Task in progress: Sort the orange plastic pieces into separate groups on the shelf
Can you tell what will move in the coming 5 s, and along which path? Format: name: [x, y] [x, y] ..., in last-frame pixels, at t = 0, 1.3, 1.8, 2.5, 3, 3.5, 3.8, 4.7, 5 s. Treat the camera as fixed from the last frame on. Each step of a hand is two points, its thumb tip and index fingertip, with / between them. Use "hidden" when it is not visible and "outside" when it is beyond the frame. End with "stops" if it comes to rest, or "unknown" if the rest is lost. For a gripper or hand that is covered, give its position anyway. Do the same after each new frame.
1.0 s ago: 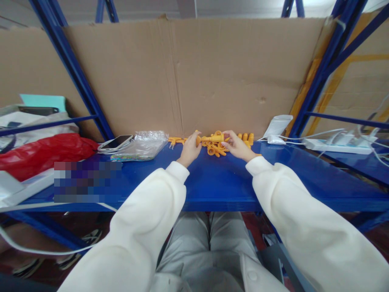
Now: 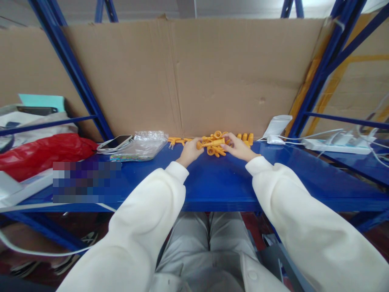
orange T-handle with metal screw: [201, 145] [199, 146] [199, 146] [201, 147] [208, 142] [213, 136] [216, 136] [209, 130] [188, 132]
orange plastic corkscrew sleeve: [219, 141] hidden hidden hidden [251, 139] stops
left hand: [201, 149]/[203, 140] [200, 150]/[201, 144] [201, 150]/[202, 145] [204, 149]/[207, 143] [205, 146]/[211, 136] [218, 152]/[217, 154] [219, 154]/[219, 153] [208, 145]/[208, 148] [190, 144]/[192, 146]

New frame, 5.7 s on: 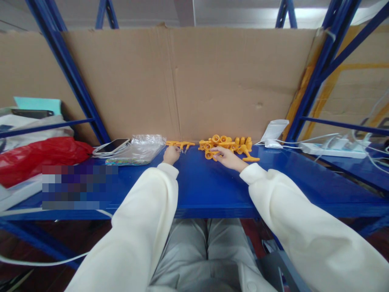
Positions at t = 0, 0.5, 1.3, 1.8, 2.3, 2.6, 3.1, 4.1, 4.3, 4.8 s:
orange T-handle with metal screw: [251, 158] [251, 158] [245, 159] [244, 142] [205, 148] [200, 146] [197, 142] [203, 144] stops
orange plastic corkscrew sleeve: [244, 149] [244, 149] [245, 149] [249, 129] [222, 145] [219, 143] [215, 143] [223, 144] [221, 145] [219, 143]
left hand: [177, 153]/[180, 152] [182, 151]/[186, 148] [190, 152]/[193, 147] [199, 147]/[203, 142] [211, 153]/[213, 149] [202, 150]/[203, 144] [196, 146]/[200, 137] [203, 147]/[206, 133] stops
right hand: [211, 155]/[206, 151] [219, 150]/[216, 148] [235, 153]/[238, 147] [239, 139]/[243, 132] [212, 151]/[214, 146] [213, 146]/[216, 146] [218, 138]/[221, 147] [223, 133]/[228, 144] [223, 137]/[226, 145] [223, 138]/[224, 144]

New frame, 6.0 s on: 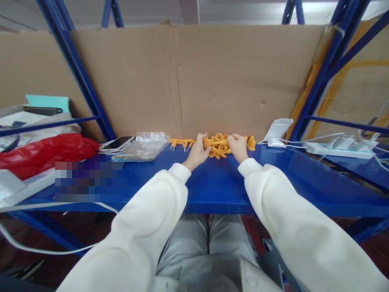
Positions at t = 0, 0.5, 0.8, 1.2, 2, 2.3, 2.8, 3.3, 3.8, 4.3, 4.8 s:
orange plastic corkscrew sleeve: [224, 142] [223, 143] [223, 144] [220, 147] [220, 148] [220, 148] [220, 148] [220, 148] [219, 150] [219, 150] [222, 146]
left hand: [209, 148]/[207, 137] [214, 149]/[206, 139] [213, 152]/[206, 141] [200, 146]/[203, 134] [207, 147]/[214, 136] [208, 149]/[212, 138] [208, 151]/[210, 139] [204, 148]/[211, 133] [202, 148]/[206, 134] [203, 154]/[204, 141] [207, 148]/[208, 137]
right hand: [229, 136]/[233, 143] [228, 137]/[230, 143] [227, 138]/[227, 144] [213, 147]/[215, 148] [218, 150]/[217, 150] [219, 149]/[220, 149] [220, 149]/[221, 148] [218, 149]/[219, 149] [215, 151]/[217, 150] [217, 151]/[218, 150] [219, 147]/[220, 143]

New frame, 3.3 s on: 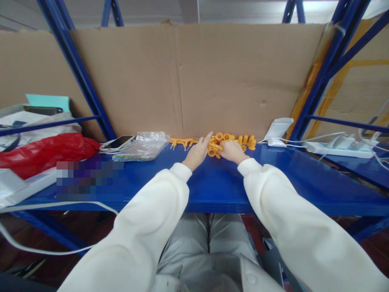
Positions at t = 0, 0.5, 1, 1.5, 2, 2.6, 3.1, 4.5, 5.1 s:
orange T-handle with metal screw: [209, 144] [208, 146] [208, 146] [211, 143] [203, 144] [205, 145] [204, 146] [209, 149] [213, 159]
orange plastic corkscrew sleeve: [221, 148] [220, 149] [219, 149] [223, 146] [219, 144] [222, 145] [233, 140] [250, 145] [253, 145]
left hand: [205, 147]/[211, 133] [202, 147]/[207, 133] [203, 153]/[204, 140] [207, 147]/[208, 137] [201, 148]/[201, 138] [205, 148]/[204, 139] [201, 149]/[200, 139] [205, 152]/[208, 142] [208, 159]/[212, 143]
right hand: [219, 148]/[220, 149] [216, 150]/[217, 150] [217, 150]/[218, 149] [219, 147]/[220, 142] [213, 147]/[214, 143] [218, 146]/[216, 143] [229, 140]/[228, 137] [246, 148]/[244, 149] [219, 146]/[221, 152]

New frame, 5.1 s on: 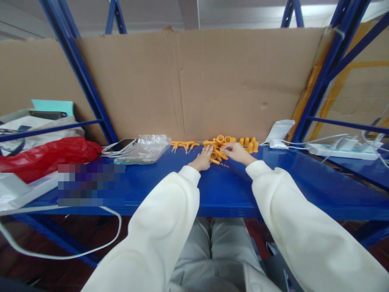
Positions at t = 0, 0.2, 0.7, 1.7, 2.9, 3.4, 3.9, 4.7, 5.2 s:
orange T-handle with metal screw: [215, 161] [216, 163] [217, 162] [229, 137] [212, 132] [188, 144] [188, 143] [185, 144] [184, 144]
left hand: [209, 162]/[214, 146] [210, 163]/[215, 146] [209, 164]/[217, 150] [222, 154]/[223, 144] [216, 145]/[215, 145] [195, 150]/[196, 148] [193, 147]/[195, 148] [189, 142]/[189, 145] [189, 144]/[189, 145]
right hand: [221, 149]/[223, 154] [210, 161]/[221, 165] [217, 165]/[219, 167] [220, 144]/[224, 147] [221, 146]/[217, 147] [220, 155]/[217, 153] [221, 154]/[220, 153] [224, 155]/[224, 155] [225, 155]/[224, 156]

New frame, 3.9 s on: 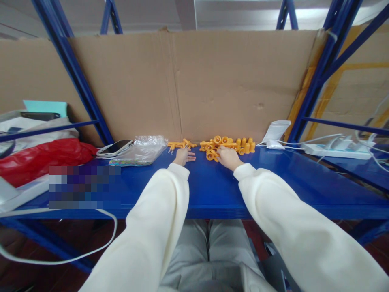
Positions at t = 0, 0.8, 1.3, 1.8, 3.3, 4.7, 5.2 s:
orange corkscrew with sleeve: hidden hidden [225, 147] [222, 147] [218, 149] [212, 141] [218, 143]
left hand: [190, 148]/[192, 149] [186, 143]/[186, 146] [186, 145]/[186, 146] [184, 147]/[186, 148] [210, 148]/[208, 149] [199, 146]/[203, 133] [207, 147]/[209, 132]
right hand: [218, 154]/[217, 154] [220, 155]/[221, 156] [222, 155]/[221, 157] [221, 154]/[221, 156] [213, 142]/[216, 146] [216, 140]/[220, 144] [224, 133]/[230, 144]

